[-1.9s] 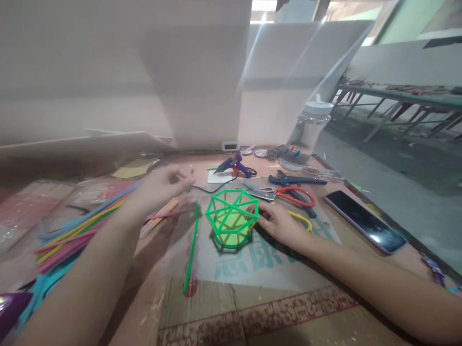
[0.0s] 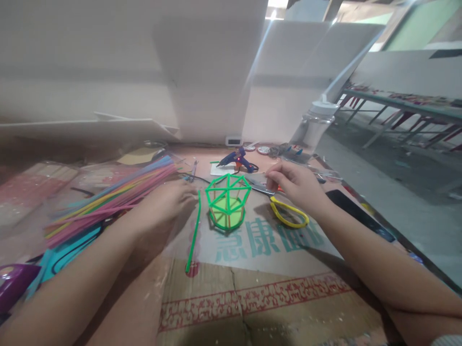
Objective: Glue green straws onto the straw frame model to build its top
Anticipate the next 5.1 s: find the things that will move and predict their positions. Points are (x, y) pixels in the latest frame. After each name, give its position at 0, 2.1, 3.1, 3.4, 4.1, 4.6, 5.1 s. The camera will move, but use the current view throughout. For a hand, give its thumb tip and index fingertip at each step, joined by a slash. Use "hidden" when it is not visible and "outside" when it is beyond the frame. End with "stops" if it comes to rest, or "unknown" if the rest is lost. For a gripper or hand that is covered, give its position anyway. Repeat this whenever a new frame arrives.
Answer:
long green straw: (195, 233) (148, 211) (245, 185) (258, 203) (265, 227) stops
blue hot glue gun: (233, 158) (233, 158) (233, 158) (233, 158) (233, 158) (232, 155) (255, 141)
left hand: (195, 197)/(198, 198) (169, 166)/(163, 152) (214, 176)/(216, 182) (206, 180)/(209, 182) (220, 193)/(217, 192) stops
right hand: (269, 174)/(269, 183) (276, 172)/(276, 180) (255, 193)/(242, 186) (257, 209)/(252, 209) (260, 175)/(257, 172) (235, 167)/(237, 166) (248, 155)/(245, 154)

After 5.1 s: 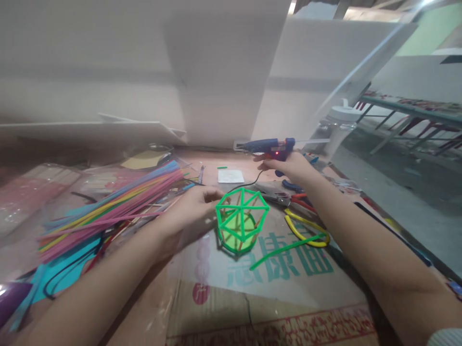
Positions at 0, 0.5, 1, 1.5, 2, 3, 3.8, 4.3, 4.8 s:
blue hot glue gun: (271, 148) (276, 174) (269, 179) (268, 179) (268, 179) (269, 181) (274, 183) (272, 143) (242, 162)
right hand: (262, 163)/(258, 162) (266, 183)/(275, 185) (260, 189)/(272, 188) (256, 188)/(267, 188) (256, 189)/(265, 187) (255, 193)/(276, 189) (263, 195)/(270, 188) (265, 148)/(266, 156) (243, 167)/(244, 162)

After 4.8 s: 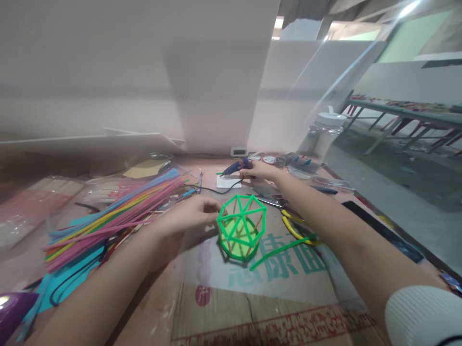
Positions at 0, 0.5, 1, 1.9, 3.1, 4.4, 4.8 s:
long green straw: (282, 248) (277, 249) (285, 277) (279, 209) (280, 210) (289, 215) (292, 216)
left hand: (228, 220)/(227, 222) (219, 221)/(222, 221) (227, 231)/(223, 235) (223, 203)/(223, 204) (231, 205)/(227, 216) (229, 204)/(226, 215) (215, 196)/(212, 204)
right hand: (240, 171)/(240, 166) (284, 243)/(284, 241) (293, 266)/(279, 272) (253, 205)/(248, 207) (253, 212)/(247, 215) (257, 218)/(250, 218) (255, 220)/(249, 221)

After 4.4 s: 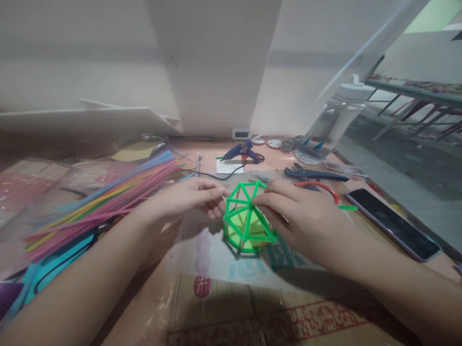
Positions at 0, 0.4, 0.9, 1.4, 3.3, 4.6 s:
green straw frame model: (249, 216) (249, 216) (249, 216) (249, 217) (242, 212) (239, 215)
long green straw: (303, 206) (306, 207) (304, 225) (301, 223) (289, 238) (283, 246)
left hand: (231, 192)/(227, 203) (215, 182)/(212, 191) (209, 179)/(201, 193) (223, 178)/(223, 181) (145, 143)/(140, 122) (222, 179)/(224, 184)
right hand: (265, 208)/(255, 208) (262, 211)/(255, 211) (301, 187)/(290, 183) (272, 211)/(264, 207) (258, 225)/(256, 225) (248, 212)/(234, 196)

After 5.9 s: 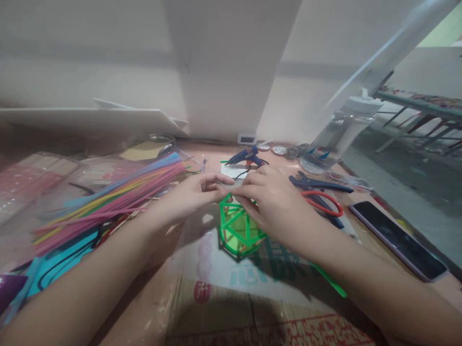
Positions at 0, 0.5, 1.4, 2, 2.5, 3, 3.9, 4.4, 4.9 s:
green straw frame model: (243, 225) (234, 214) (235, 210) (235, 210) (235, 210) (233, 210) (230, 208) stops
long green straw: (296, 248) (291, 243) (281, 235) (281, 235) (281, 235) (281, 233) (267, 238) stops
left hand: (230, 193)/(232, 185) (234, 187)/(234, 188) (220, 171)/(218, 174) (217, 173)/(217, 175) (205, 178)/(224, 181) (203, 179)/(224, 181) (202, 157)/(191, 161) (203, 162)/(197, 172) (210, 174)/(202, 184)
right hand: (235, 197)/(232, 201) (238, 190)/(235, 193) (269, 160)/(265, 168) (274, 172)/(268, 181) (278, 170)/(277, 187) (257, 202)/(251, 199) (258, 198)/(252, 194) (279, 163)/(281, 168) (262, 163)/(263, 152)

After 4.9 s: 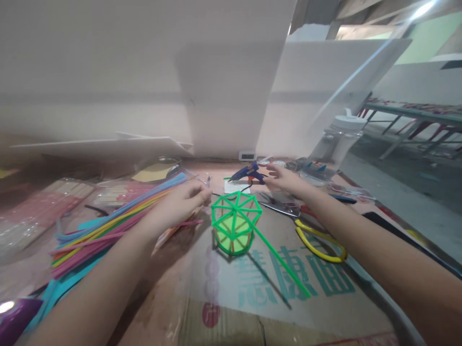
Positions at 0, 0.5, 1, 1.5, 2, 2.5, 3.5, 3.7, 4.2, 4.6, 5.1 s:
green straw frame model: (235, 223) (249, 228) (249, 239) stops
long green straw: (271, 250) (294, 256) (294, 295) (292, 293) (288, 289) (260, 277) (256, 284) stops
blue hot glue gun: (247, 172) (250, 171) (286, 165) (301, 179) (303, 182) (302, 190) (299, 206) (300, 206) (301, 206) (304, 206) (308, 212)
left hand: (215, 192)/(208, 201) (246, 208)/(242, 218) (219, 195)/(207, 206) (232, 206)/(240, 208) (243, 218)/(248, 223) (236, 213)/(245, 220) stops
right hand: (263, 178)/(263, 168) (250, 177)/(252, 176) (278, 174)/(275, 171) (294, 183)/(292, 189) (307, 190)/(299, 199) unknown

